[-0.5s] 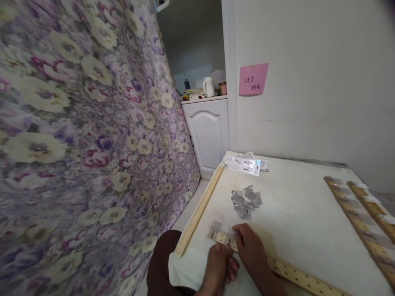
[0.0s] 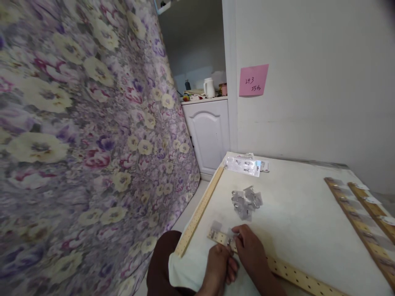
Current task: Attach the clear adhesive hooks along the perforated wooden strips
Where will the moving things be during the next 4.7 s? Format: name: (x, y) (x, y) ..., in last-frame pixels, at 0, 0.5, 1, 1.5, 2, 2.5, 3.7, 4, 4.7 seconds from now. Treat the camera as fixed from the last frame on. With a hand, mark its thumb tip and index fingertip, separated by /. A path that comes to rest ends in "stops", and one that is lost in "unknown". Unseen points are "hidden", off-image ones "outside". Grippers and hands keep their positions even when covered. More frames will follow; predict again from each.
perforated wooden strip: (272, 265) (271, 263) (271, 265) (270, 265) (270, 264) (270, 266) (274, 258) (263, 256) (259, 248)
clear adhesive hook: (230, 238) (229, 237) (229, 237) (230, 238) (230, 238) (229, 237) (230, 219) stops
left hand: (231, 244)/(233, 255) (231, 245)/(232, 253) (230, 247)/(232, 253) (231, 245)/(232, 254) (231, 246)/(232, 253) (230, 249)/(232, 254) (232, 250)/(232, 258) (233, 249)/(230, 255) (245, 208)/(247, 210)
right hand: (240, 238)/(233, 234) (240, 237)/(233, 234) (238, 237)/(232, 235) (235, 236)/(233, 236) (234, 237)/(233, 234) (234, 237)/(232, 229) (265, 256)/(261, 247) (259, 254)/(255, 247) (256, 247)/(254, 244)

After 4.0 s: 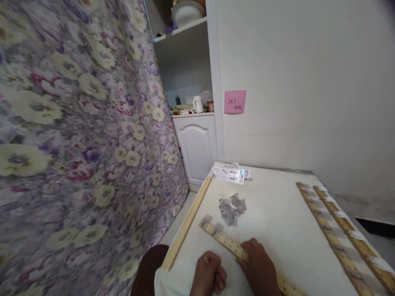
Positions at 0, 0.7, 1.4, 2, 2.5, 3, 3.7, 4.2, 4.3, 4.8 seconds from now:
perforated wooden strip: (248, 257) (244, 250) (246, 249) (245, 250) (247, 248) (264, 269) stops
clear adhesive hook: hidden hidden hidden hidden hidden (247, 233) (247, 247) (242, 252) (242, 258) (240, 260)
left hand: (221, 255)/(219, 262) (231, 214)/(233, 216) (241, 210)/(242, 209) (240, 207)/(240, 206) (241, 210)/(243, 211) (250, 233)/(246, 239) (251, 248)/(248, 253) (238, 246)/(236, 247) (235, 246)/(234, 252) (238, 259)/(233, 265)
right hand: (245, 257)/(241, 251) (242, 251)/(240, 248) (245, 252)/(241, 247) (246, 255)/(241, 248) (246, 253)/(242, 247) (255, 240)/(253, 239) (250, 241)/(249, 245) (246, 249)/(247, 254) (246, 251)/(245, 255) (246, 250)/(243, 255)

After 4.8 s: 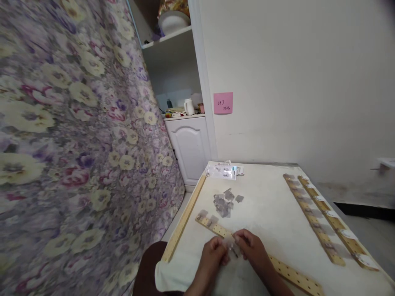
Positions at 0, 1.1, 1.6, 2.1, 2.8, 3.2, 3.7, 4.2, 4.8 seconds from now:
perforated wooden strip: (252, 250) (252, 250) (252, 250) (252, 250) (242, 245) stops
clear adhesive hook: (231, 245) (237, 234) (238, 236) (239, 237) (223, 229) stops
right hand: (235, 236)/(234, 241) (242, 229)/(245, 236) (243, 229)/(245, 234) (241, 229)/(240, 227) (228, 224)/(227, 224) (228, 226)/(228, 224) stops

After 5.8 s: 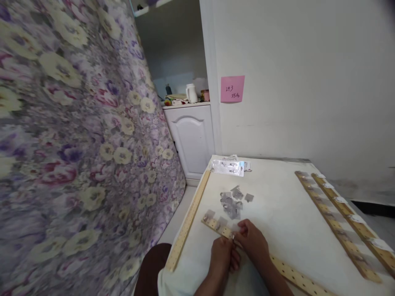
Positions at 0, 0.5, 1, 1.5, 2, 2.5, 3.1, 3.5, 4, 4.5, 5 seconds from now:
perforated wooden strip: (260, 256) (261, 257) (261, 254) (260, 251) (261, 251) (283, 264) (283, 264) (283, 264) (275, 262) (272, 258) (271, 257)
clear adhesive hook: hidden hidden hidden hidden hidden (271, 225) (269, 249) (263, 260) (254, 245) (252, 242) (251, 242)
left hand: (232, 236)/(236, 247) (233, 236)/(235, 247) (227, 233)/(227, 245) (235, 203)/(236, 205) (242, 202)/(244, 206) (264, 220)/(264, 224) (265, 258)/(263, 254) (261, 257)/(257, 266) (251, 250)/(251, 259) (249, 249)/(250, 255) (250, 250)/(251, 256)
right hand: (238, 233)/(240, 228) (238, 232)/(239, 226) (271, 241)/(270, 240) (271, 244)/(267, 240) (271, 243)/(267, 239) (282, 226)/(272, 226) (271, 242)/(268, 236) (265, 245)/(261, 241) (263, 244)/(255, 237) (260, 238)/(253, 234) (260, 238)/(254, 234)

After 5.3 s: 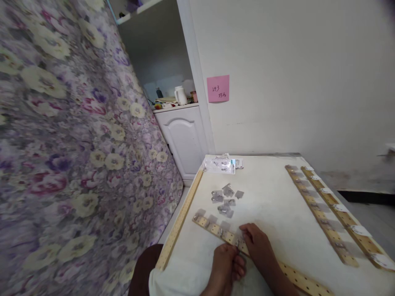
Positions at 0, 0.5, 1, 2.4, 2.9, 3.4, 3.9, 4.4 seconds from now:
clear adhesive hook: hidden hidden hidden hidden hidden hidden (245, 213) (267, 231)
left hand: (239, 247)/(239, 253) (239, 246)/(240, 253) (239, 248)/(241, 255) (238, 250)/(237, 256) (217, 211)/(220, 213) (224, 209)/(227, 211) (241, 210)/(244, 214) (264, 227)/(272, 232)
right hand: (247, 234)/(241, 231) (247, 234)/(241, 231) (243, 237)/(241, 233) (258, 235)/(254, 234) (257, 239)/(255, 235) (256, 237)/(255, 235) (259, 234)/(255, 233) (272, 225)/(264, 229)

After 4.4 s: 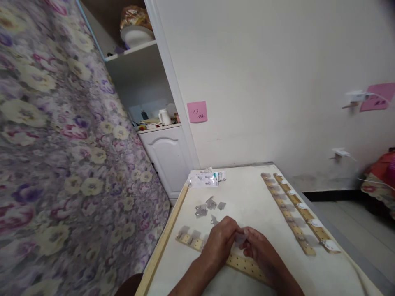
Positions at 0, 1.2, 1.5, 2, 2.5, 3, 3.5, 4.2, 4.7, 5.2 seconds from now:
clear adhesive hook: (239, 237) (235, 241) (233, 240) (236, 241) (229, 243) (230, 240) (235, 256) (238, 256) stops
left hand: (236, 233)/(243, 236) (224, 237)/(229, 245) (229, 245)/(229, 257) (230, 248)/(229, 258) (226, 247)/(224, 256) (229, 250)/(228, 260) (232, 256)/(229, 267) (237, 267)/(237, 273) stops
right hand: (244, 230)/(239, 236) (241, 238)/(240, 240) (238, 242)/(237, 244) (237, 240)/(236, 234) (232, 243)/(233, 243) (235, 242)/(232, 243) (239, 250)/(235, 248) stops

